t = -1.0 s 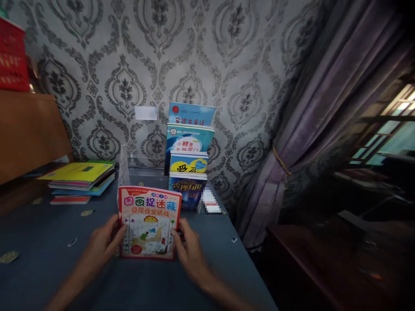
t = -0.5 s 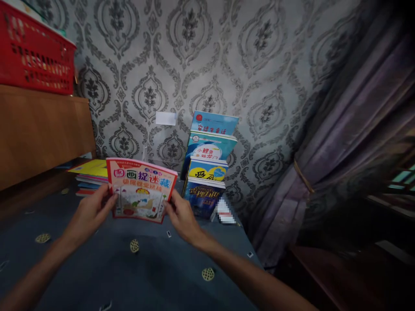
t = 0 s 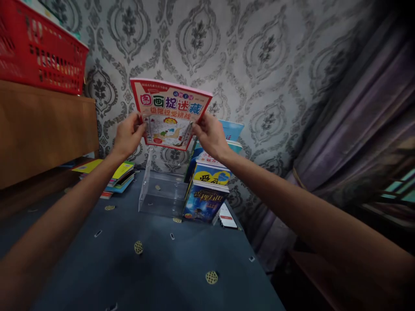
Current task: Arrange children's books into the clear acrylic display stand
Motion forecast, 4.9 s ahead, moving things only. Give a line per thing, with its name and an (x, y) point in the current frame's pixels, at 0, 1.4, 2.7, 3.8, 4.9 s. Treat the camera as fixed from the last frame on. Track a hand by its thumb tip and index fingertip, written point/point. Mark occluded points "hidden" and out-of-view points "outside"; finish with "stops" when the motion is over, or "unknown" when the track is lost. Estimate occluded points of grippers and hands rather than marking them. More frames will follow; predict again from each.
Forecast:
red-bordered picture puzzle book: (169, 117) (173, 136) stops
left hand: (147, 124)/(146, 123) (159, 138)/(160, 134) (158, 139)/(159, 139) (158, 137)/(158, 136) (158, 140)/(159, 138)
right hand: (189, 124)/(186, 115) (196, 122)/(191, 117) (195, 120)/(189, 117) (192, 117)/(187, 114) (188, 130)/(185, 131)

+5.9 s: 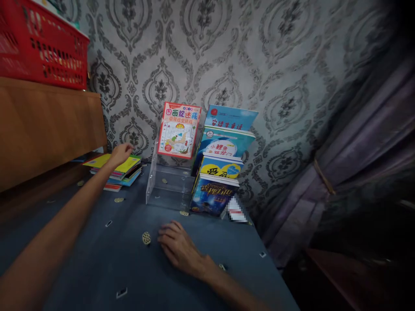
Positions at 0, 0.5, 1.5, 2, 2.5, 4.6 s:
thin yellow book with red spine: (112, 163) (114, 162) (109, 175) (110, 199) (110, 229) (209, 250)
left hand: (132, 150)/(134, 149) (128, 172)/(127, 170) (104, 201)/(114, 193) unknown
right hand: (161, 245)/(156, 244) (166, 251)/(161, 251) (166, 250)/(161, 249) (165, 252)/(162, 251) (170, 242)/(166, 235) (217, 246)/(214, 239)

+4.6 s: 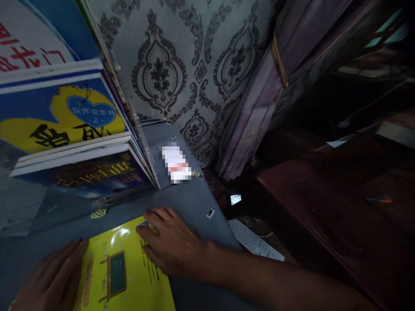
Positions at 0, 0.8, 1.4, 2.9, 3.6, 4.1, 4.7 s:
thin yellow book with red spine: (120, 272) (117, 285) (107, 300) (99, 299) (96, 298) (92, 300) (92, 300)
right hand: (142, 247)/(140, 233) outside/(85, 262) (126, 268)/(131, 227) (121, 272)/(125, 239) outside/(66, 269) (94, 282)/(101, 243) outside

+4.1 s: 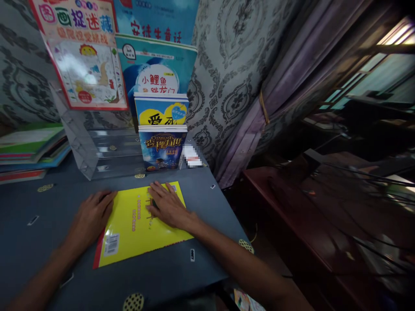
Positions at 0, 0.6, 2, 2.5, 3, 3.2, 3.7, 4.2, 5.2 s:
thin yellow book with red spine: (140, 220) (145, 215) (147, 218) (146, 230) (138, 237) stops
left hand: (112, 202)/(117, 194) (97, 198)/(107, 186) (126, 250)/(130, 219) (104, 234)/(117, 223) (108, 226)/(115, 215) (108, 227)/(116, 215) (108, 227)/(115, 217) (108, 227)/(115, 216) (134, 211)/(139, 200)
right hand: (145, 207)/(146, 190) (104, 252)/(90, 246) (165, 196)/(158, 189) (176, 222)/(171, 217) (143, 225)/(143, 225) (96, 230)/(98, 213) (112, 213)/(116, 197) (148, 196)/(146, 186) (188, 277)/(172, 263)

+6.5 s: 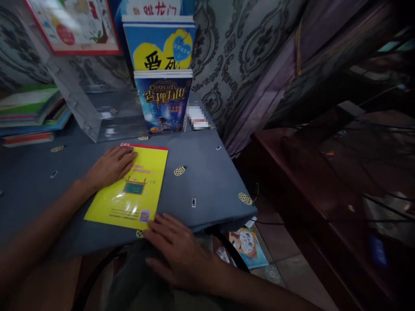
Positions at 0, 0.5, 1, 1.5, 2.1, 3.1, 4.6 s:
thin yellow book with red spine: (130, 185) (122, 176) (127, 173) (132, 170) (132, 170) (124, 172) (126, 185)
left hand: (133, 163)/(139, 157) (158, 170)/(157, 166) (164, 175)/(162, 168) (164, 174)/(163, 169) (164, 172)/(164, 168) (151, 172)/(153, 165) (105, 177)/(103, 183)
right hand: (143, 262)/(142, 235) (127, 226)/(135, 228) (168, 137)/(161, 151) (168, 142)/(163, 159) (168, 142)/(163, 160) (163, 173)/(167, 174) (155, 168)/(151, 158)

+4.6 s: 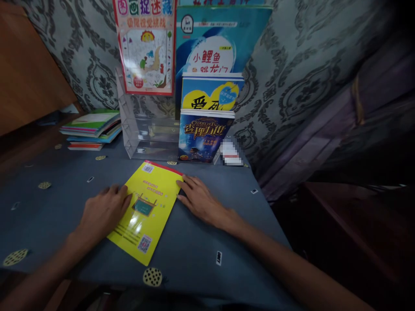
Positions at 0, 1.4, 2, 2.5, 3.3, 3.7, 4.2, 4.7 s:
thin yellow book with red spine: (145, 207) (150, 199) stops
left hand: (129, 194)/(125, 199) (155, 253)/(163, 233) (152, 243)/(162, 234) (152, 241)/(161, 234) (152, 241)/(160, 236) (153, 235)/(162, 232) (147, 203)/(155, 193) (147, 201)/(154, 192)
right hand: (178, 197)/(176, 185) (177, 183)/(177, 174) (175, 200)/(170, 194) (172, 220)/(161, 212) (168, 240)/(157, 241) (159, 269)/(169, 265) (155, 283)/(154, 273) (150, 277)/(138, 250)

